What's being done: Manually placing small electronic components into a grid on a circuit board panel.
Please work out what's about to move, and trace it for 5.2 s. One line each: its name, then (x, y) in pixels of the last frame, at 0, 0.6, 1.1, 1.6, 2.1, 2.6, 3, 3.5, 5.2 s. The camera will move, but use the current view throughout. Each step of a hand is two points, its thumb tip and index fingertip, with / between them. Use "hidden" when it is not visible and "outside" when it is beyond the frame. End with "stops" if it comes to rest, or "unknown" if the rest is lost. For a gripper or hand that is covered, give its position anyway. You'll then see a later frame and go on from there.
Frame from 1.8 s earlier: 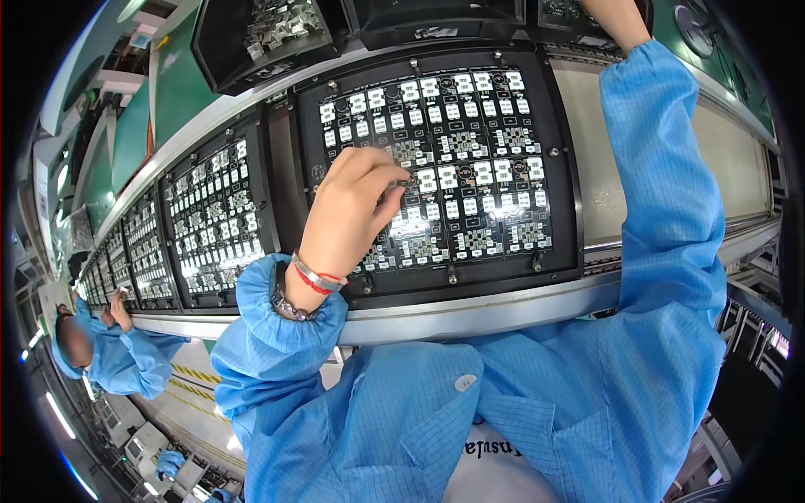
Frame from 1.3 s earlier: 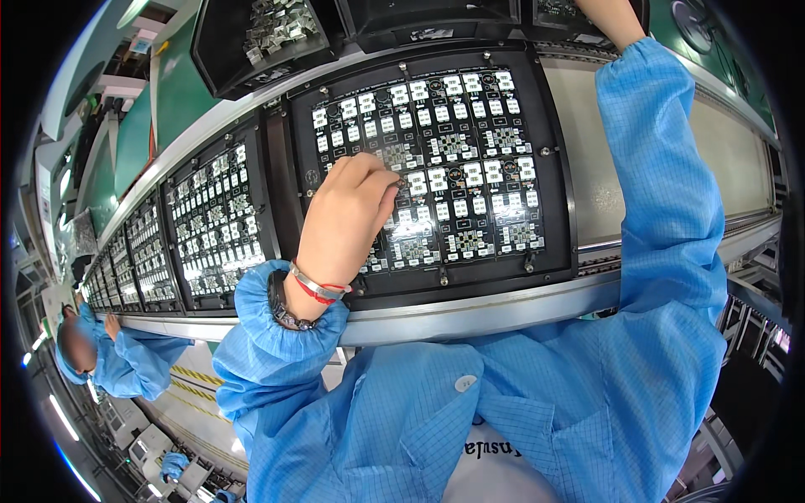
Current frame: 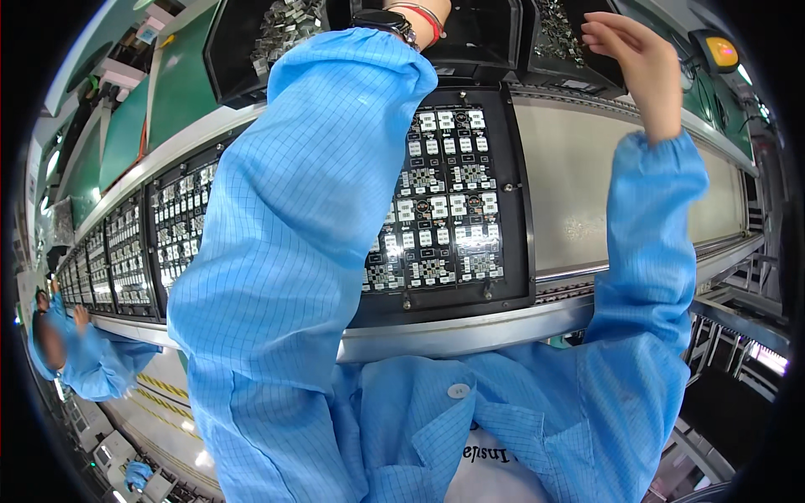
round black component: hidden hidden (378, 114) (400, 117) (395, 120) hidden hidden hidden (283, 151)
left hand: (434, 30)/(426, 15) (425, 10)/(429, 8) (365, 125)/(374, 105) (397, 124)/(405, 108) (393, 121)/(398, 115) (394, 128)/(408, 124) (446, 77)/(467, 64) outside (221, 208)/(225, 194)
right hand: (595, 28)/(588, 20) (424, 118)/(413, 114) (412, 117)/(401, 105) (494, 47)/(490, 32) (596, 26)/(593, 13) (597, 23)/(595, 14) (561, 51)/(553, 41) (588, 30)/(580, 23) (312, 224)/(295, 209)

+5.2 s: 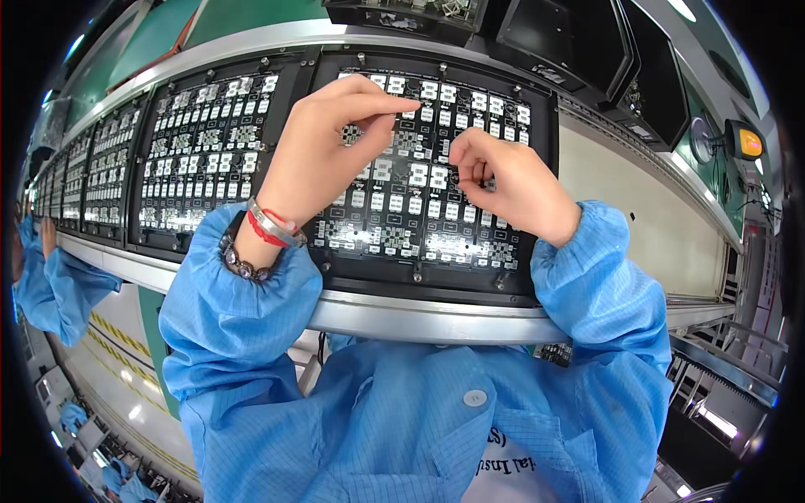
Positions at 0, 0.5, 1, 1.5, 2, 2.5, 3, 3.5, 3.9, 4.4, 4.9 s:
round black component: (400, 116) (411, 123) (422, 141) (445, 165) (445, 174) hidden hidden hidden hidden hidden hidden
left hand: (388, 122)/(412, 107) (402, 142)/(420, 118) (411, 151)/(423, 132) (435, 174)/(444, 160) (432, 179)/(446, 168) (436, 182)/(458, 175) (434, 185)/(453, 175) (543, 104)/(551, 102) (505, 32)/(503, 17) (509, 26)/(502, 24) (521, 33)/(514, 32)
right hand: (466, 186)/(460, 164) (467, 183)/(457, 160) (464, 191)/(450, 166) (674, 91)/(675, 78) (679, 100)/(678, 88) (684, 97)/(682, 86) (606, 94)/(601, 79) (627, 93)/(625, 86) (635, 101)/(634, 94) (624, 99)/(618, 87) (505, 110)/(506, 91)

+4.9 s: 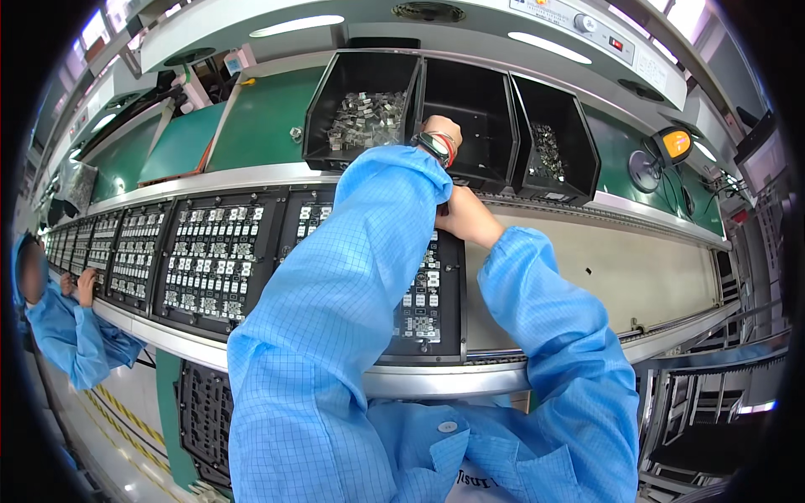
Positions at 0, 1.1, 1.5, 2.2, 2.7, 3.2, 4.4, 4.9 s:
round black component: hidden (387, 204) (412, 213) (417, 211) hidden hidden hidden hidden
tiny metal-legged component: hidden hidden hidden hidden hidden hidden (535, 181) (435, 268)
left hand: (444, 144)/(440, 143) (379, 209)/(386, 201) (402, 216)/(410, 210) (407, 216)/(420, 202) (413, 221)/(434, 215) (495, 130)/(496, 128) (433, 164)/(434, 179) (359, 236)/(372, 226)
right hand: (429, 216)/(427, 200) (445, 188)/(454, 185) (493, 158)/(495, 157) (570, 147)/(568, 145) (557, 155)/(557, 147) (544, 168)/(538, 163) (540, 183)/(537, 178) (447, 270)/(437, 266)

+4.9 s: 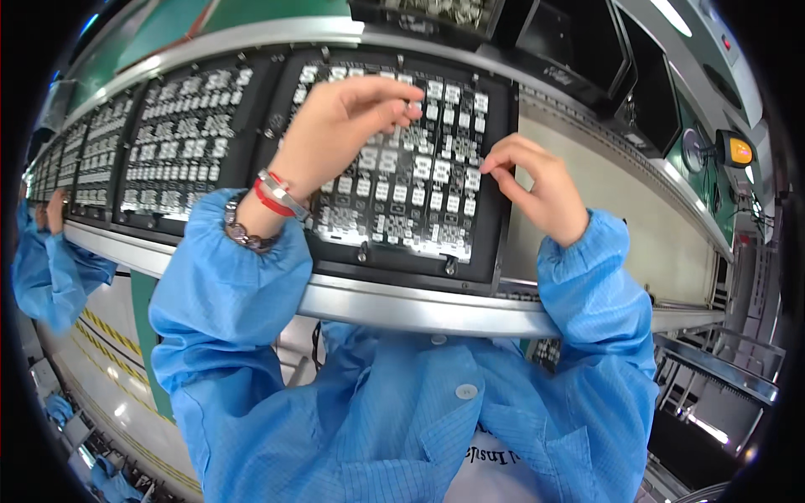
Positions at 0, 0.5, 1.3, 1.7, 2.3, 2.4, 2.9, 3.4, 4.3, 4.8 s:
round black component: hidden (424, 130) (432, 148) (438, 143) (442, 165) (439, 167) (435, 171) (435, 168) (438, 176) (432, 177)
tiny metal-legged component: (485, 171) (464, 181) (458, 181) (455, 181) (452, 187) (452, 188) (455, 191) (446, 188) (473, 169) (467, 171)
left hand: (399, 107)/(418, 98) (408, 135)/(426, 120) (420, 154)/(436, 141) (426, 155)/(441, 137) (429, 175)/(445, 156) (429, 178)/(444, 156) (423, 184)/(438, 159) (422, 180)/(436, 157) (426, 184)/(440, 168) (418, 187)/(428, 168)
right hand: (500, 176)/(489, 169) (476, 188)/(470, 174) (475, 187)/(464, 171) (470, 190)/(462, 173) (466, 208)/(454, 171) (468, 209)/(454, 171) (466, 203)/(457, 173) (458, 209)/(448, 173) (476, 180)/(479, 149) (480, 179)/(475, 150)

